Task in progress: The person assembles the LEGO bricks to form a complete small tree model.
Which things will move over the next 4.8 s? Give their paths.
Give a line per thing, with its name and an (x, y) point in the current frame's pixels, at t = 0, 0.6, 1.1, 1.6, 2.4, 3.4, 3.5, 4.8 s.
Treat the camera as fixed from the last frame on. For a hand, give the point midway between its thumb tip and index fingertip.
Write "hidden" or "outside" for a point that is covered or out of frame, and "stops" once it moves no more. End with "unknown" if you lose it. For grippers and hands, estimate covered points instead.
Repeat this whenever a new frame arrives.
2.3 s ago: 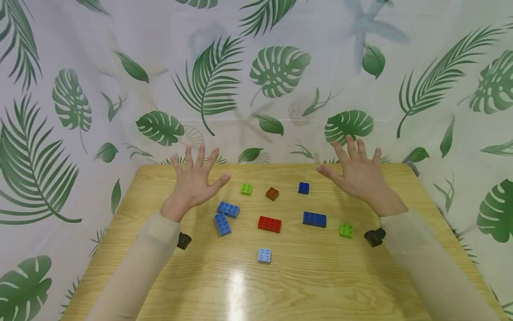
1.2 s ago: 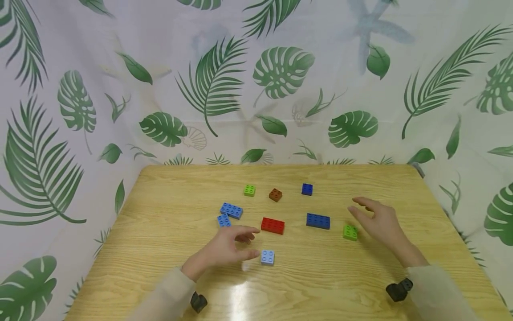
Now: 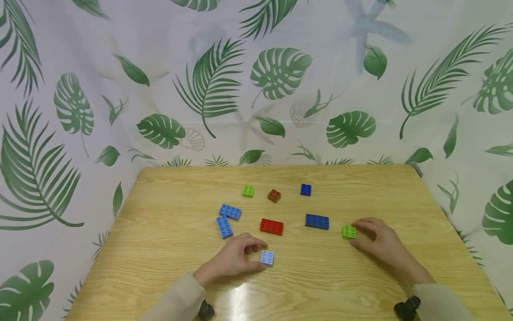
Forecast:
lime green square brick: (350, 232) (349, 232) (332, 228) (304, 232) (275, 253) (270, 253) stops
right hand: (350, 226) (350, 226) (335, 224) (309, 228) (283, 248) (278, 248) stops

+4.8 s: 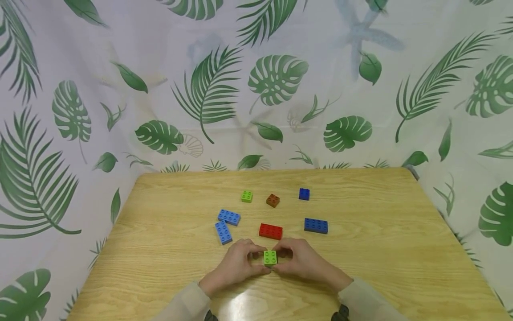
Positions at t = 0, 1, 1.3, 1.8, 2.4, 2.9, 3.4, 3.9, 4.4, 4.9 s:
lime green square brick: (247, 196) (247, 196) (247, 196) (247, 196) (247, 196) (247, 197) (252, 198) (259, 214) (269, 238) (269, 250)
left hand: (276, 252) (259, 204) (254, 195) (256, 193) (257, 194) (258, 195) (262, 195) (269, 210) (278, 234) (278, 245)

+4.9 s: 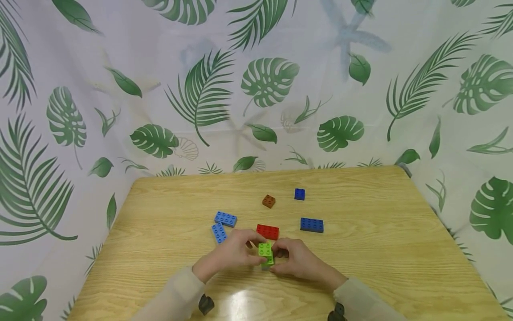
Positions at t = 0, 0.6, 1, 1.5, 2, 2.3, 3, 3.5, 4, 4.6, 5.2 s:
light blue long brick: (219, 233) (219, 233) (219, 233) (219, 233) (219, 233) (219, 233) (219, 233) (223, 234) (224, 235) (227, 234) (243, 233)
left hand: (274, 245) (275, 249) (275, 252) (275, 251) (277, 245) (259, 229) (228, 219) (230, 226) (233, 229) (236, 230) (247, 230)

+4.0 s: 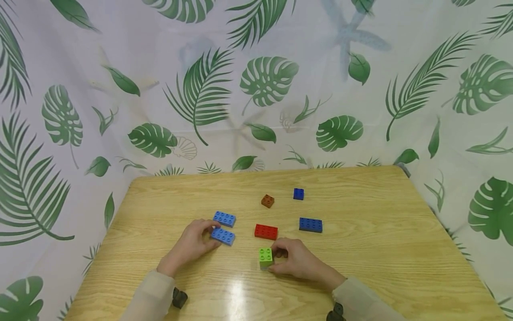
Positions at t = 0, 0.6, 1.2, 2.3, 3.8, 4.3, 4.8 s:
light blue long brick: (223, 236) (225, 235) (240, 233) (253, 246) (254, 252) stops
left hand: (232, 229) (234, 230) (246, 230) (261, 241) (263, 245) stops
right hand: (275, 254) (276, 254) (276, 254) (275, 254) (276, 254) (270, 249) (268, 247)

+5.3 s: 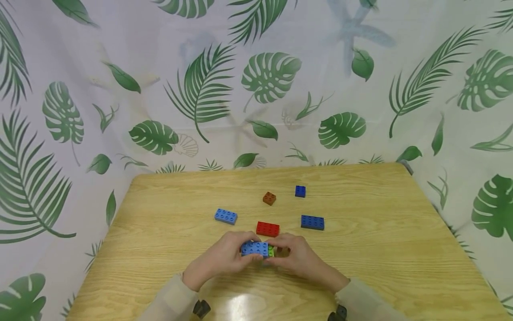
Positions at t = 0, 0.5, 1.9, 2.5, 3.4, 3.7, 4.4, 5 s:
dark blue long brick: (313, 222) (313, 222) (313, 222) (313, 224) (299, 230) (291, 236) (282, 246) (280, 249)
right hand: (271, 245) (272, 245) (306, 219) (314, 217) (301, 224) (294, 231) (285, 240) (284, 243)

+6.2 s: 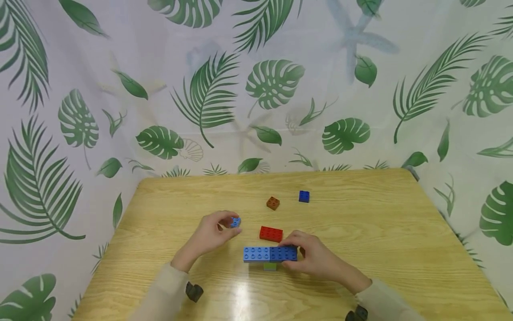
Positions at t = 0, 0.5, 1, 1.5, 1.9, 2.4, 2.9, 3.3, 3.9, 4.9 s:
light blue long brick: (233, 222) (229, 219) (231, 222) (232, 220) (241, 227) (254, 241) (261, 251) (264, 253) stops
left hand: (250, 219) (240, 211) (241, 216) (243, 217) (250, 224) (262, 237) (268, 247) (271, 249) stops

